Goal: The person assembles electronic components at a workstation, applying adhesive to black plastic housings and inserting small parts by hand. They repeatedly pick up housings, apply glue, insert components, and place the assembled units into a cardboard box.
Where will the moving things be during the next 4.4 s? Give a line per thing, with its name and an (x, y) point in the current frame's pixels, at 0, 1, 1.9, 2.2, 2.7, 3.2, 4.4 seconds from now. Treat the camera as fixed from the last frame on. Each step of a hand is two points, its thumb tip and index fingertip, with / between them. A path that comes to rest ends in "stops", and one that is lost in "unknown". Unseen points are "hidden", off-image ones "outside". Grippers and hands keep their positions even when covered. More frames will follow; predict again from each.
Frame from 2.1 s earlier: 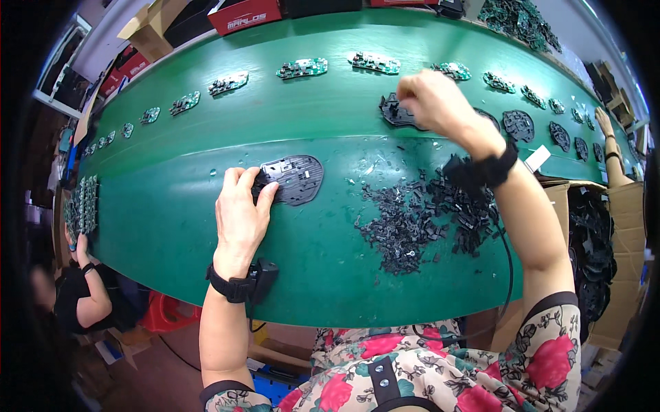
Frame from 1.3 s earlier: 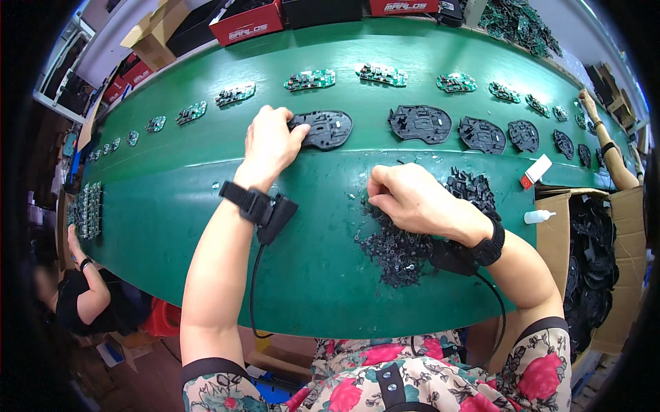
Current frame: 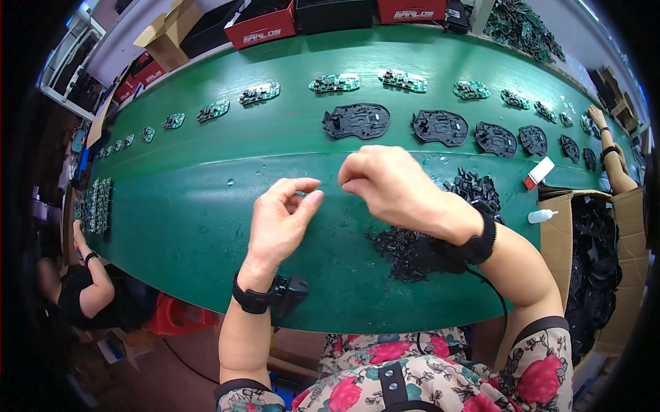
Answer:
tiny component: (339, 185) (374, 132) (375, 108) (375, 104) hidden hidden hidden
left hand: (318, 195)/(317, 184) (374, 138)/(372, 134) (367, 107)/(365, 104) (364, 108)/(358, 99) (361, 103)/(352, 101) (361, 100)/(353, 98) (286, 211)/(286, 214)
right hand: (351, 183)/(350, 180) (383, 130)/(382, 133) (383, 98)/(390, 96) (379, 105)/(384, 103) (378, 107)/(386, 103) (378, 103)/(384, 100) (419, 170)/(421, 170)

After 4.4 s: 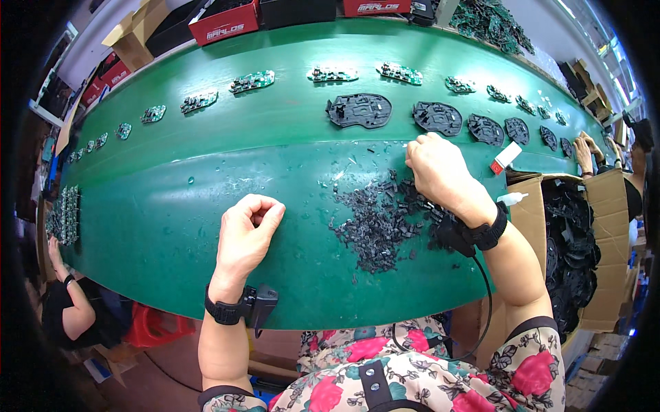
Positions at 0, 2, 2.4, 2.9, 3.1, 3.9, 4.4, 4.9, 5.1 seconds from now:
bunch of black plastic housings: hidden hidden (533, 238) (533, 238) (533, 238) (541, 237) stops
left hand: (280, 208)/(279, 211) (296, 216)/(295, 218) (519, 248)/(524, 216) (552, 260)/(568, 215) (550, 261)/(570, 217) (552, 264)/(575, 219) (548, 261)/(568, 229) (556, 253)/(573, 220) (558, 260)/(574, 225)
right hand: (414, 160)/(416, 160) (417, 100)/(422, 99) (573, 269)/(577, 262) (573, 276)/(565, 281) (572, 267)/(572, 265) (580, 244)/(573, 240) (590, 230)/(577, 222) (571, 238)/(567, 235) (573, 243)/(569, 239)

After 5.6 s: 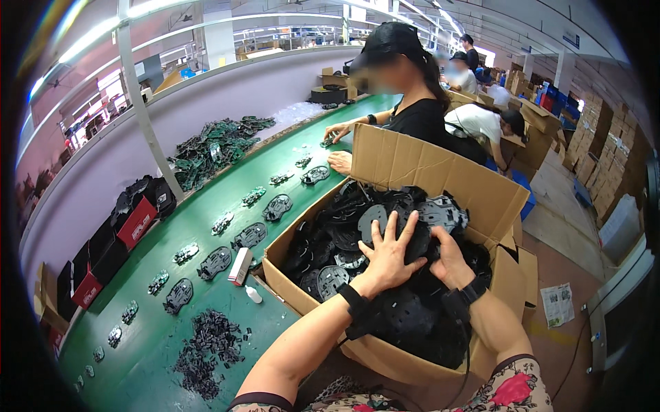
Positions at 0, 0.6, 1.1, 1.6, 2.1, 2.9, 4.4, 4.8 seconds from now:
bunch of black plastic housings: (412, 227) (471, 228) (327, 201) (142, 374) (171, 404) outside outside outside
left hand: (421, 263)/(416, 215) (466, 284)/(481, 225) (317, 290)/(289, 208) outside/(113, 388) outside outside outside outside
right hand: (429, 228)/(423, 228) (499, 241)/(480, 226) (326, 266)/(318, 225) (134, 382)/(131, 382) (163, 398)/(160, 393) (157, 402)/(149, 386) (256, 403)/(241, 407) (257, 403)/(240, 408)

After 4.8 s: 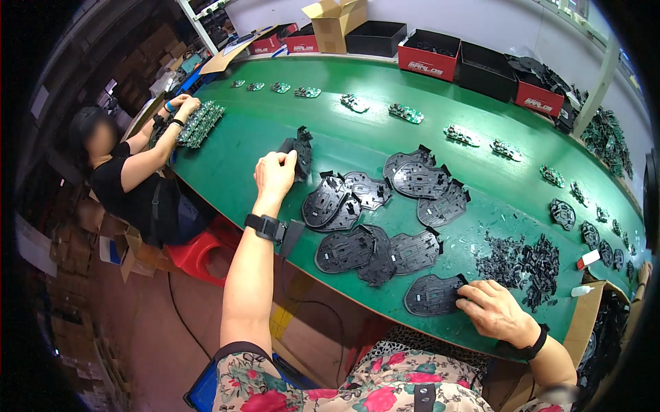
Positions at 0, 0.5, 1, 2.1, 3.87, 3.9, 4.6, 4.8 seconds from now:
black plastic mouse housing: (301, 152) (325, 143) stops
black plastic mouse housing: hidden (306, 167) (313, 180) stops
black plastic mouse housing: (286, 150) (286, 165) (280, 171) (286, 177) stops
small white glue bottle: (582, 290) (582, 290) (582, 290) (579, 290) (426, 258) (424, 259) (441, 235) (458, 208)
left hand: (294, 151)/(289, 162) (297, 190)/(298, 188) (282, 192)/(276, 173) (262, 214)/(261, 210) (301, 222)/(300, 220) stops
right hand: (473, 315)/(461, 303) (472, 316)/(460, 303) (476, 320)/(465, 308) (569, 298)/(579, 287) (421, 267)/(427, 253) (418, 267)/(424, 253) (435, 240)/(441, 228) (452, 210)/(458, 202)

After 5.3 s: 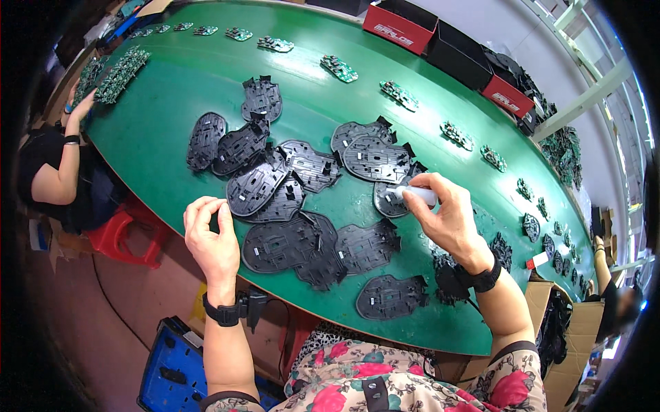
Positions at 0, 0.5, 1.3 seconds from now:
small white glue bottle: (416, 195) (385, 156) (357, 133)
right hand: (406, 194)/(414, 186) (373, 155)/(382, 147) (344, 136)/(352, 127)

